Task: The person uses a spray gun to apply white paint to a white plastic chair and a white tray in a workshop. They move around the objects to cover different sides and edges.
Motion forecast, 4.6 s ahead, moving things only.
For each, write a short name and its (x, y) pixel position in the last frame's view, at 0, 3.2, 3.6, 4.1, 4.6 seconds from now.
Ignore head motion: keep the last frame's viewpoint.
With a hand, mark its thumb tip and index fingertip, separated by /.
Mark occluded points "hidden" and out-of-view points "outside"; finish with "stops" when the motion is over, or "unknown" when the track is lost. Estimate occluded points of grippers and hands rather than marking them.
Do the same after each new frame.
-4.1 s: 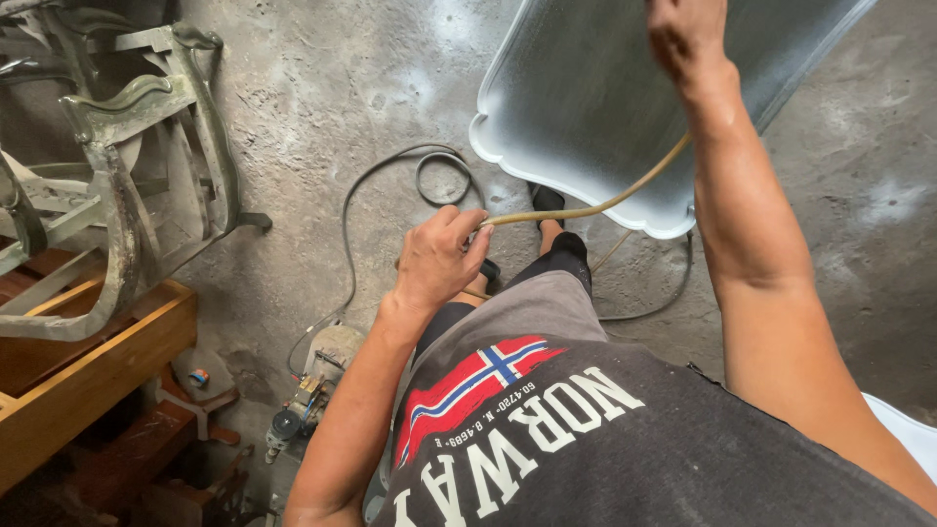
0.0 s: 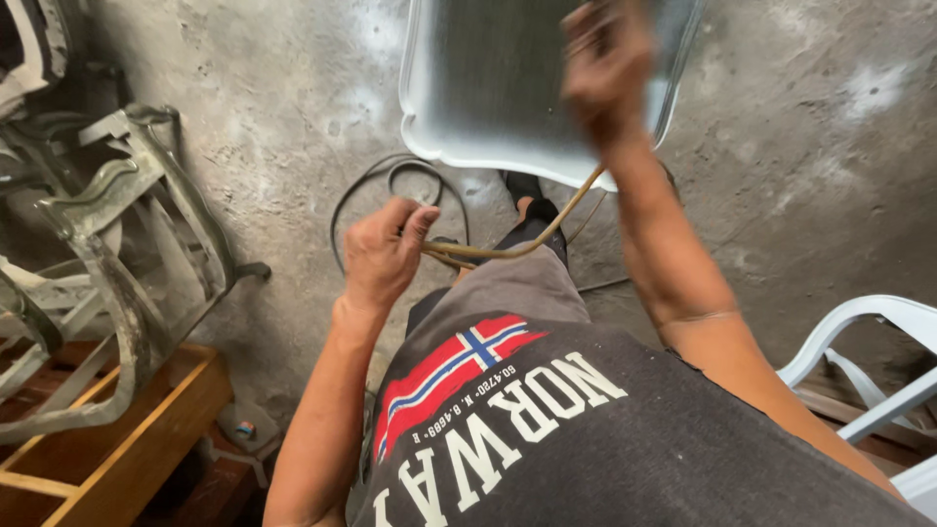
metal spray gun with paint cup: (603, 23) (450, 362) (458, 367) (540, 360) (718, 346)
yellow air hose: (505, 253) (557, 391) (565, 394) (625, 422) (732, 440)
left hand: (440, 212)/(423, 210) (481, 359)/(482, 363) (486, 367)/(486, 370) (567, 373)/(558, 371) (740, 397)/(717, 375)
right hand: (580, 24)/outside (582, 44)/(578, 2) (673, 195)/(675, 189) (661, 392)/(641, 351) (722, 377)/(722, 341)

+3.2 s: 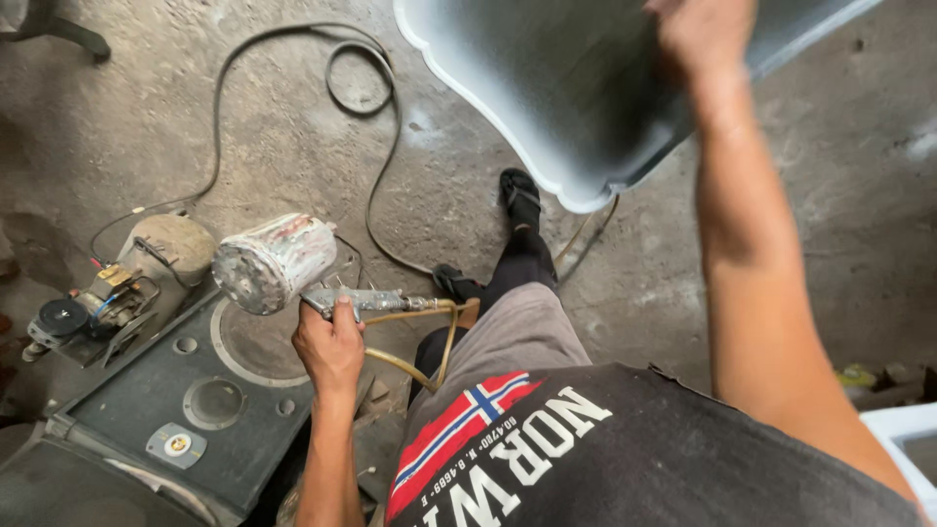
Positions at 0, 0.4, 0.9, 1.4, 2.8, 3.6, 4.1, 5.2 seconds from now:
metal spray gun with paint cup: (305, 281) (311, 291) (411, 329) (595, 397) hidden hidden hidden outside
yellow air hose: (410, 369) (414, 375) (457, 428) (546, 484) outside outside outside outside
left hand: (345, 296)/(343, 302) (345, 308)/(343, 311) (431, 356)/(422, 349) (587, 453)/(578, 424) (868, 257)/(851, 248) outside outside outside
right hand: (636, 36)/outside (615, 238)/(620, 234) (507, 414)/(518, 368) (570, 424)/(593, 393) unknown

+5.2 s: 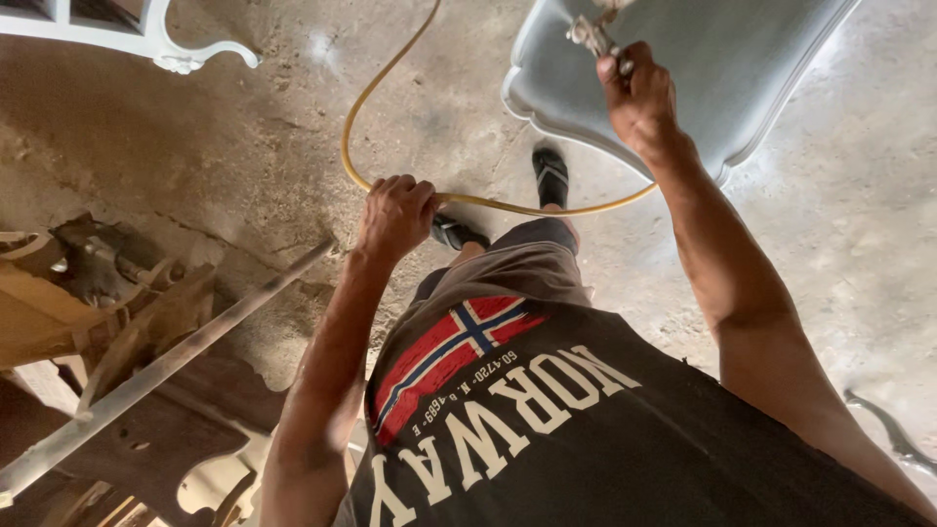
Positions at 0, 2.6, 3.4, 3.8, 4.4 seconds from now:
metal spray gun with paint cup: (600, 32) hidden (581, 71) (589, 81) (542, 175)
yellow air hose: (468, 199) (528, 123) (502, 171) (470, 197) (387, 254)
left hand: (438, 198)/(428, 200) (503, 129)/(489, 128) (484, 170)/(476, 156) (450, 195)/(440, 189) (364, 247)/(355, 245)
right hand: (605, 61)/(622, 70) outside (604, 112)/(620, 118) (597, 111)/(609, 119) (543, 177)/(551, 192)

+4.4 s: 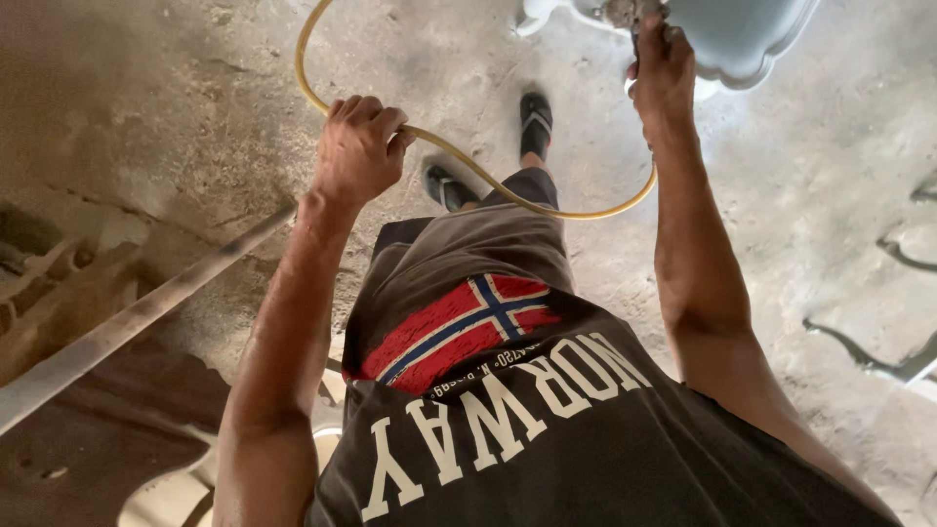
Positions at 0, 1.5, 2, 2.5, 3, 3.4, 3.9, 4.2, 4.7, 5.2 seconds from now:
metal spray gun with paint cup: (641, 18) (685, 41) (709, 75) (776, 126) (661, 37) (684, 53) (770, 115) (711, 70) (662, 6) (759, 68)
yellow air hose: (436, 141) (490, 60) (503, 73) (530, 88) (495, 72) (509, 80) (533, 99) (513, 81) (505, 82) (558, 85)
left hand: (407, 130)/(395, 128) (463, 38)/(463, 22) (482, 56)/(480, 36) (506, 71)/(513, 50) (477, 56)/(479, 30) (487, 61)/(486, 41) (511, 91)/(513, 65) (495, 65)/(497, 42) (487, 58)/(491, 34) (541, 70)/(541, 50)
right hand: (652, 11)/(641, 49) (661, 72)/(656, 93) (693, 103)/(678, 112) (764, 136)/(747, 152) (644, 70)/(643, 83) (662, 78)/(661, 93) (751, 129)/(739, 147) (708, 112)/(684, 109) (682, 56)/(636, 71) (786, 41)/(750, 74)

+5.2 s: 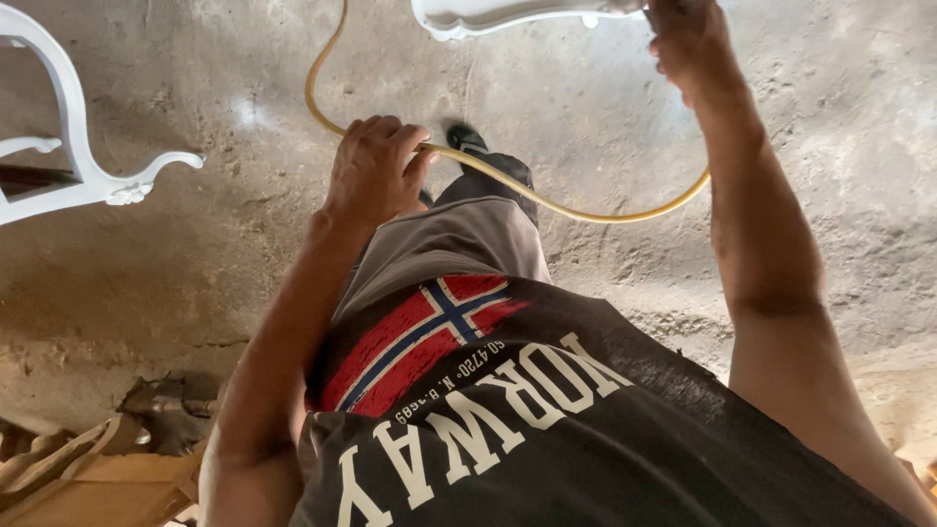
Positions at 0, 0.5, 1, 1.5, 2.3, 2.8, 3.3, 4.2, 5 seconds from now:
metal spray gun with paint cup: (653, 9) (779, 20) (522, 10) (109, 84) (615, 25) (615, 43) (472, 9) hidden outside
yellow air hose: (454, 155) (469, 159) (390, 206) (213, 228) (277, 87) (332, 55) (297, 17) (356, 26) (322, 1)
left hand: (431, 154)/(423, 137) (442, 162)/(434, 143) (378, 164)/(373, 162) (176, 165)/(156, 136) (238, 73)/(241, 50) (294, 45)/(301, 23) (270, 1)/outside (318, 19)/outside outside
right hand: outside/(651, 13) outside/(760, 27) (521, 94)/(527, 72) (226, 154)/(193, 109) (607, 60)/(612, 43) (603, 60)/(601, 72) (449, 55)/(463, 80) unknown

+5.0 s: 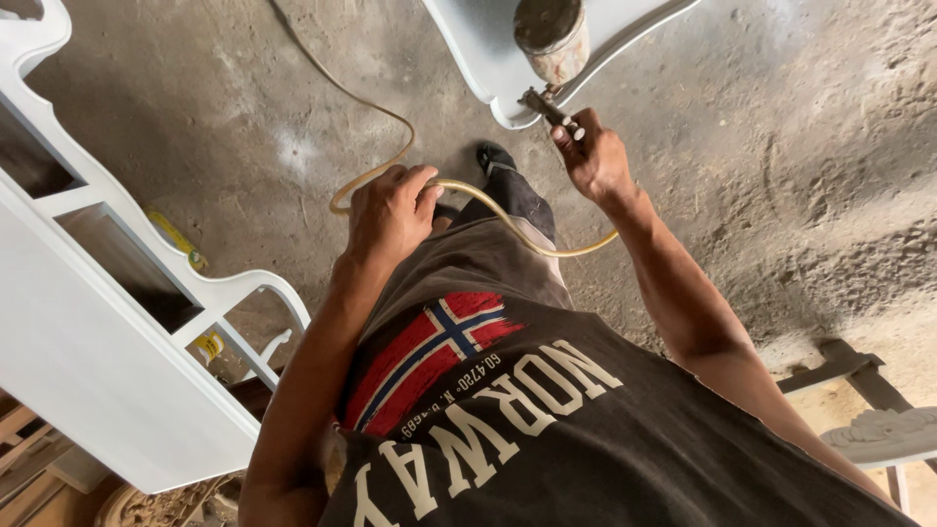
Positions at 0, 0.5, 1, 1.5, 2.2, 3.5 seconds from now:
metal spray gun with paint cup: (549, 81) (747, 5) (630, 33) (565, 61) (703, 7) (488, 43)
yellow air hose: (463, 186) (491, 179) (463, 179) (465, 182) (473, 177) (307, 194)
left hand: (438, 186)/(431, 171) (463, 187)/(456, 171) (441, 184)/(431, 169) (445, 186)/(436, 168) (448, 186)/(441, 171) (455, 193)/(419, 129)
right hand: (563, 125)/(575, 129) outside (633, 66)/(642, 68) (577, 103)/(588, 103) (695, 10)/(694, 2) (491, 145)/(504, 86)

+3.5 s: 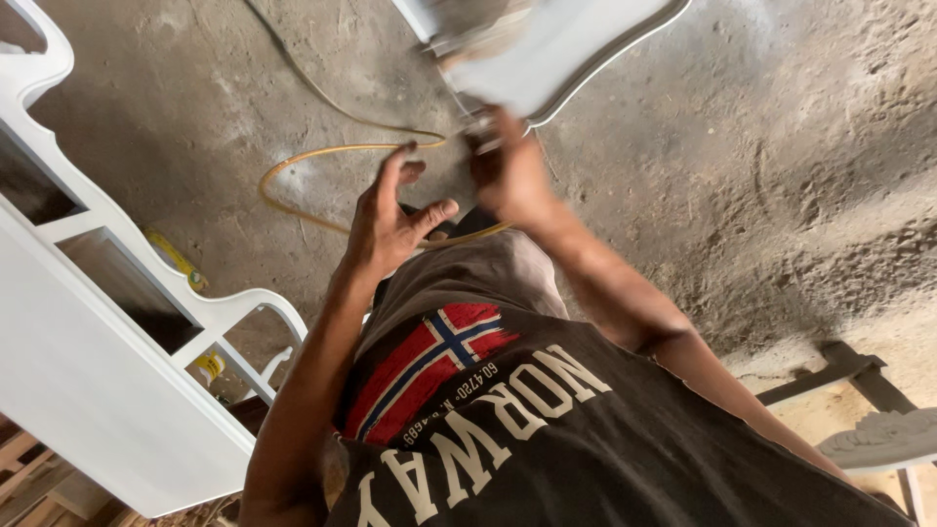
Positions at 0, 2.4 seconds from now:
metal spray gun with paint cup: (471, 66) (258, 206)
yellow air hose: (300, 214) (377, 151)
left hand: (444, 209)/(408, 149) (301, 218)/(289, 199)

